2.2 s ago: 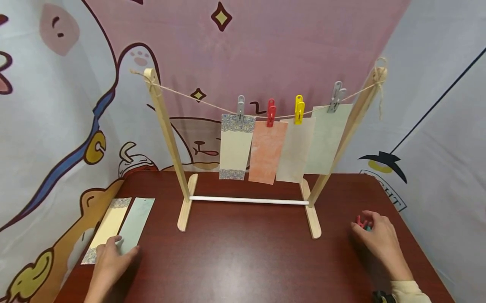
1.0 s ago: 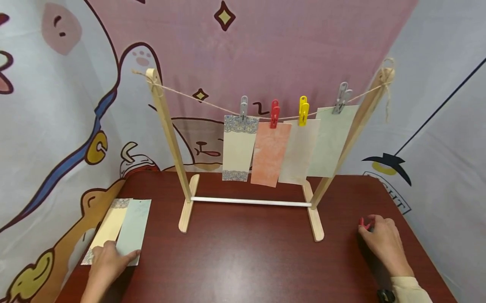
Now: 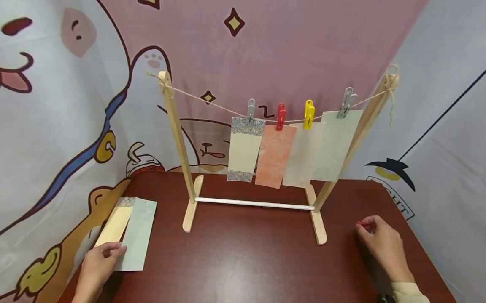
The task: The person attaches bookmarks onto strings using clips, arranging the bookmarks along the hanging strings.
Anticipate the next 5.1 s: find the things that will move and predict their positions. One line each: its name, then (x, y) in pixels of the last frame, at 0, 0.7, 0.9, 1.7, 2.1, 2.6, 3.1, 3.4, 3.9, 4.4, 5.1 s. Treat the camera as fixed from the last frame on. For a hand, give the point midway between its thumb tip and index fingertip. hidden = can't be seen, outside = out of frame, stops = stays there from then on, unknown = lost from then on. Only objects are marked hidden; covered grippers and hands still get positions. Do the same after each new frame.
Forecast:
pale green bookmark: (137, 233) (151, 223) (158, 222) (169, 210) (176, 203) (185, 197) (188, 187) (191, 180) (195, 176) (201, 170) (206, 164)
red clothespin: (362, 225) (344, 214) (339, 211) (313, 196) (296, 188) (281, 178) (262, 166) (253, 153) (246, 142) (238, 128) (230, 115)
left hand: (127, 249) (144, 241) (147, 238) (159, 226) (164, 219) (173, 212) (178, 205) (181, 199) (185, 194) (191, 188) (196, 181)
right hand: (368, 225) (353, 210) (349, 206) (324, 193) (307, 185) (289, 175) (270, 161) (262, 148) (255, 135) (247, 122) (238, 105)

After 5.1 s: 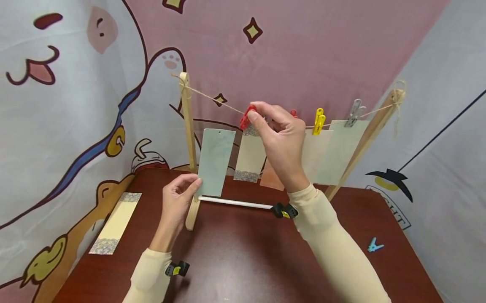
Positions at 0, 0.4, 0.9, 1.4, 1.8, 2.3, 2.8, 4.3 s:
pale green bookmark: (215, 163) (216, 159) (222, 154) (225, 151) (227, 151) stops
red clothespin: (247, 118) (245, 108) (246, 104) (244, 109) (241, 110) (238, 112) (240, 111) (234, 110)
left hand: (204, 179) (206, 175) (211, 171) (216, 169) (217, 168) (219, 167) (218, 170) (207, 195)
right hand: (255, 109) (252, 99) (251, 92) (246, 98) (242, 99) (235, 102) (240, 104) (279, 162)

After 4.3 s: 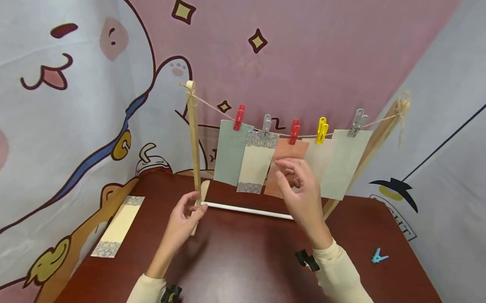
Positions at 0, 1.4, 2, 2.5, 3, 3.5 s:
left hand: (209, 200) (174, 221) (150, 224) (135, 230) (127, 232) (125, 239)
right hand: (282, 168) (319, 204) (343, 217) (358, 225) (370, 233) (382, 243)

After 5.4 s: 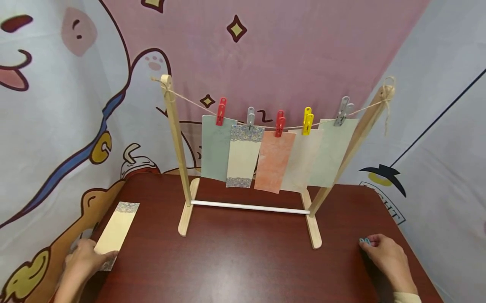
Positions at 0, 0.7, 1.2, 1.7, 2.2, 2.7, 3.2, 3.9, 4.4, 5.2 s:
cream bookmark with patterned ends: (115, 233) (117, 237) (125, 228) (132, 217) (139, 211) (150, 202) (158, 197) (170, 188) (176, 179) (181, 165)
light blue clothespin: (365, 242) (363, 230) (351, 228) (338, 223) (328, 216) (311, 206) (290, 200) (264, 185) (246, 174) (212, 149)
left hand: (110, 255) (106, 248) (116, 243) (124, 234) (131, 225) (142, 216) (151, 211) (164, 202) (170, 194) (176, 181)
right hand: (372, 246) (369, 229) (359, 224) (347, 218) (336, 212) (322, 203) (303, 195) (278, 179) (261, 165) (232, 139)

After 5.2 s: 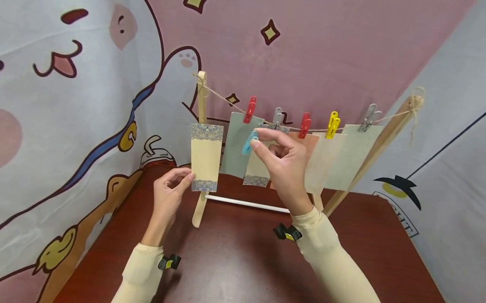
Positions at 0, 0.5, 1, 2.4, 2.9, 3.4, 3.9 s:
cream bookmark with patterned ends: (206, 158) (209, 153) (210, 148) (216, 140) (216, 139) (213, 138) (217, 139)
light blue clothespin: (251, 142) (243, 120) (234, 106) (221, 91) (221, 91) (221, 87) (219, 93)
left hand: (198, 173) (201, 168) (202, 163) (206, 154) stops
right hand: (260, 137) (253, 114) (241, 96) (226, 81) (227, 79) (228, 73) (224, 82)

